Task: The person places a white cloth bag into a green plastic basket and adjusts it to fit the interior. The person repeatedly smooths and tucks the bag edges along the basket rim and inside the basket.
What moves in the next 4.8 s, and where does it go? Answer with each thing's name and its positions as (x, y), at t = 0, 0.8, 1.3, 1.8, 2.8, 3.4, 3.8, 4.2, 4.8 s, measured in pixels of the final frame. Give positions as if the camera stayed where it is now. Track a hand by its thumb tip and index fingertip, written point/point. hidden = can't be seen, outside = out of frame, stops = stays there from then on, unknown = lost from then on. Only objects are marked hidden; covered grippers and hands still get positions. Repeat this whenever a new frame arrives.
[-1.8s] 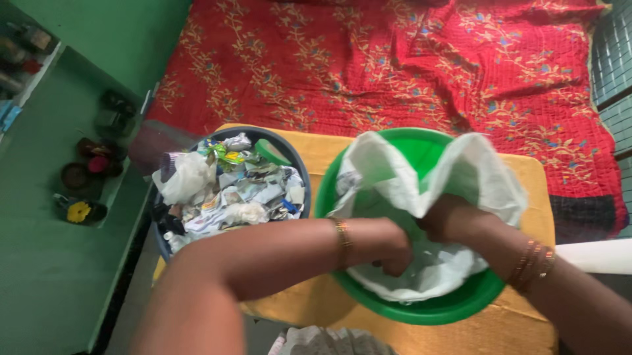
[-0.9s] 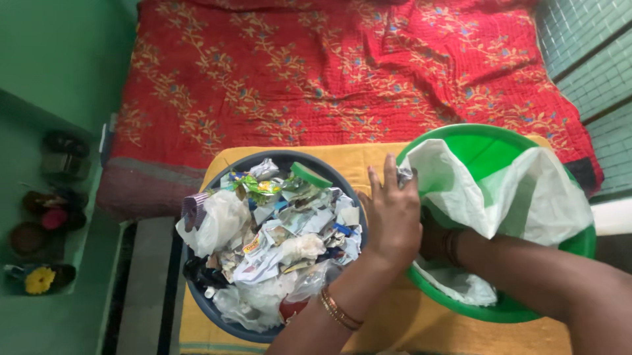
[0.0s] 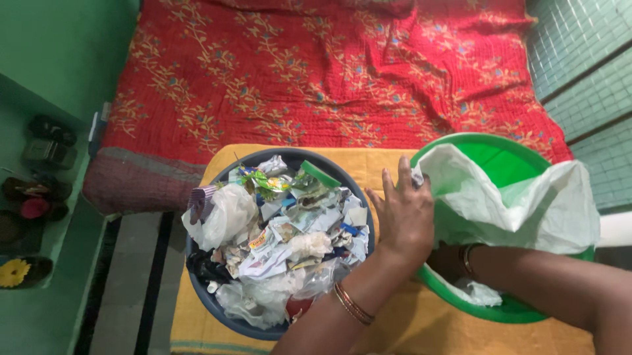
green plastic basket: (501, 228) (500, 228) (508, 228) (508, 230) (511, 235) (511, 231) (508, 233) (511, 230) (519, 233)
left hand: (420, 210)/(420, 179) (427, 213)/(436, 173) (427, 208)/(441, 176) (426, 212)/(440, 179) (431, 219)/(434, 172) (429, 220)/(429, 173) (427, 219)/(429, 173) stops
right hand: (417, 271)/(414, 264) (406, 202)/(397, 193) (423, 204)/(410, 197) (405, 236)/(401, 221) (428, 259)/(427, 251) (403, 220)/(410, 220) (407, 202)/(412, 201) (408, 191)/(410, 188) (404, 246)/(402, 245)

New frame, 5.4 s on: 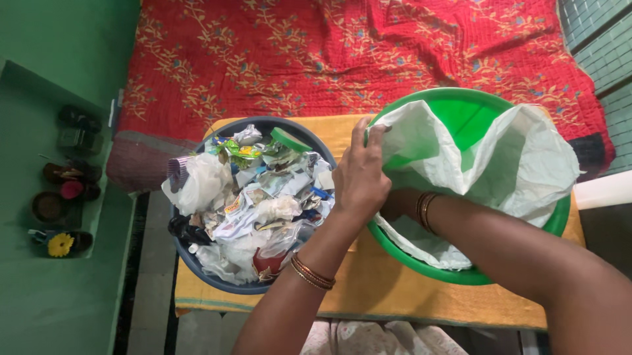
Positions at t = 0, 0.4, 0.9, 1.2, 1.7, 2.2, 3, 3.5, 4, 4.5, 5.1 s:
left hand: (374, 168)/(379, 125) (378, 170)/(381, 126) (380, 178)/(381, 130) (380, 182)/(379, 134) (386, 176)/(389, 131) (420, 115)/(449, 86) (436, 131)/(432, 113) (442, 129)/(432, 131) (447, 129)/(434, 129) (446, 109)/(460, 62) (423, 96)/(421, 90)
right hand: (370, 207)/(369, 208) (374, 212)/(373, 212) (430, 237)/(434, 233) (407, 195)/(409, 189) (406, 208)/(397, 199) (505, 154)/(486, 127) (467, 131)/(464, 122) (473, 113)/(476, 114) (490, 74)/(493, 76) (491, 82)/(499, 89) (466, 112)/(489, 99)

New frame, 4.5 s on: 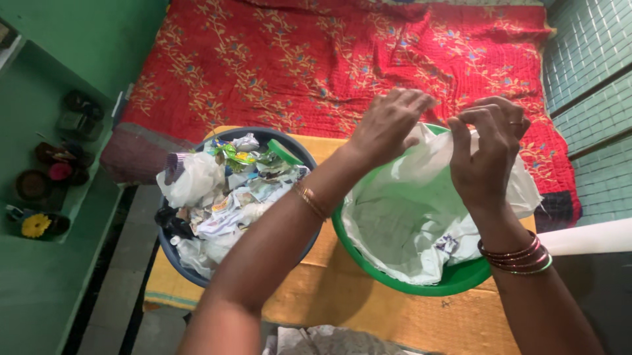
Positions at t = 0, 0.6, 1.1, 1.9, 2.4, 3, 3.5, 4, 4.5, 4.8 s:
white cloth bag: (430, 202) (434, 202) (437, 198) (433, 198) (433, 199) (435, 200) (435, 198) (432, 201) (432, 196) (435, 187)
left hand: (418, 140)/(431, 101) (399, 126)/(398, 120) (389, 132)/(381, 110) (363, 131)/(366, 129) (386, 134)/(384, 129) (374, 148)/(376, 136) (360, 151)/(364, 136) (356, 142)/(356, 139) (393, 116)/(387, 120) (373, 105)/(368, 107)
right hand: (452, 121)/(459, 128) (429, 143)/(449, 135) (452, 119)/(466, 126) (417, 134)/(424, 135) (433, 121)/(439, 123) (434, 121)/(440, 120) (435, 118)/(441, 118) (430, 121)/(438, 122) (495, 117)/(498, 105) (520, 131)/(519, 126)

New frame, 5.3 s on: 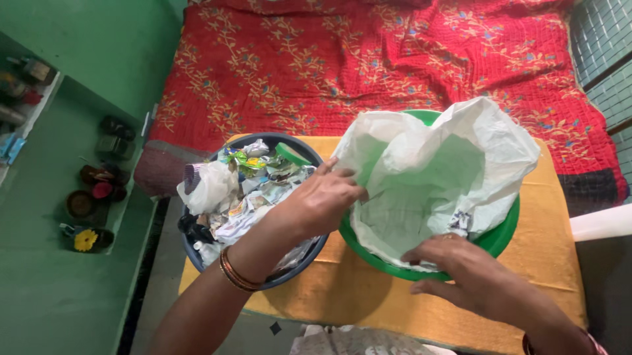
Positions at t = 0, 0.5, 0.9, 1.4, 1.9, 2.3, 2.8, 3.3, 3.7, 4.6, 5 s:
white cloth bag: (433, 185) (416, 177) (411, 175) (412, 173) (410, 183) (410, 176) (412, 178) (413, 181) (424, 174) (446, 177) (442, 177)
left hand: (343, 211)/(360, 199) (359, 228)/(352, 223) (354, 230)/(356, 221) (362, 220)/(360, 214) (367, 247)/(366, 231) (341, 242)/(340, 236) (381, 266)/(390, 261) (384, 283)/(408, 240) (450, 272)/(477, 248) (480, 174)/(479, 176) (486, 181)/(476, 181)
right hand: (423, 283)/(414, 256) (391, 270)/(406, 254) (417, 239)/(416, 233) (407, 241)/(412, 236) (425, 261)/(430, 254) (450, 279)/(445, 269) (493, 271)/(491, 260) (524, 244)/(535, 233) (531, 179)/(537, 157) (566, 149)/(596, 155) (502, 87)/(521, 97)

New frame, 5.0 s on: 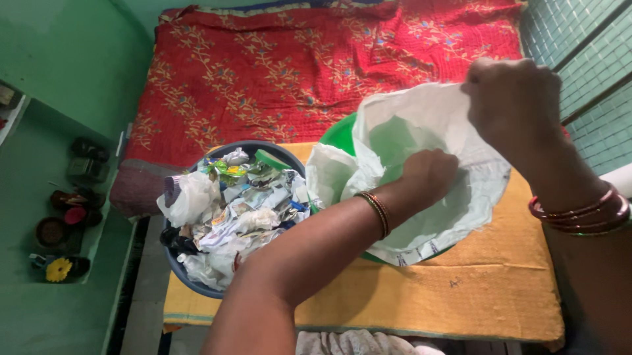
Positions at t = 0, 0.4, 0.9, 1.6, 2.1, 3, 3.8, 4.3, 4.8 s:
white cloth bag: (415, 173) (409, 178) (415, 181) (404, 181) (398, 174) (405, 174) (406, 175) (412, 176) (411, 183)
green plastic basket: (400, 185) (400, 185) (400, 185) (400, 185) (400, 185) (400, 199) (399, 194) (403, 196) (404, 202)
left hand: (454, 173)/(446, 175) (412, 185)/(388, 130) (349, 196)/(337, 173) (327, 145)/(292, 114) (357, 223)/(369, 182) (354, 216)/(355, 218) (352, 184)/(354, 176) (361, 195)/(368, 180) (356, 209)/(359, 202)
right hand: (456, 85)/(473, 93) (471, 95)/(481, 98) (482, 97)/(492, 106) (488, 106)/(519, 84) (417, 193)/(406, 158) (357, 206)/(352, 191) (382, 204)/(379, 188) (372, 210)/(369, 195) (376, 206)/(374, 190)

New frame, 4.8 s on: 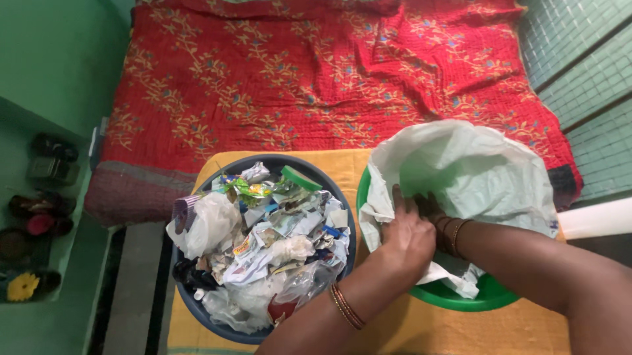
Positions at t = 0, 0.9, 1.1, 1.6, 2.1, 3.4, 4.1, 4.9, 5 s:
white cloth bag: (457, 202) (466, 202) (463, 204) (464, 196) (461, 204) (466, 201) (462, 203) (558, 300) (558, 300)
green plastic basket: (452, 223) (471, 221) (469, 223) (468, 219) (468, 221) (469, 223) (465, 217) (515, 269) (515, 269)
left hand: (418, 240)/(420, 230) (432, 222)/(426, 207) (430, 229)/(431, 223) (418, 238)/(417, 223) (425, 233)/(423, 219) (427, 216)/(427, 209) (427, 300)/(426, 298) outside outside
right hand: (403, 219)/(399, 202) (397, 230)/(390, 213) (397, 232)/(391, 215) (407, 232)/(402, 215) (405, 214)/(407, 195) (400, 237)/(389, 231) (437, 256)/(415, 254) outside outside

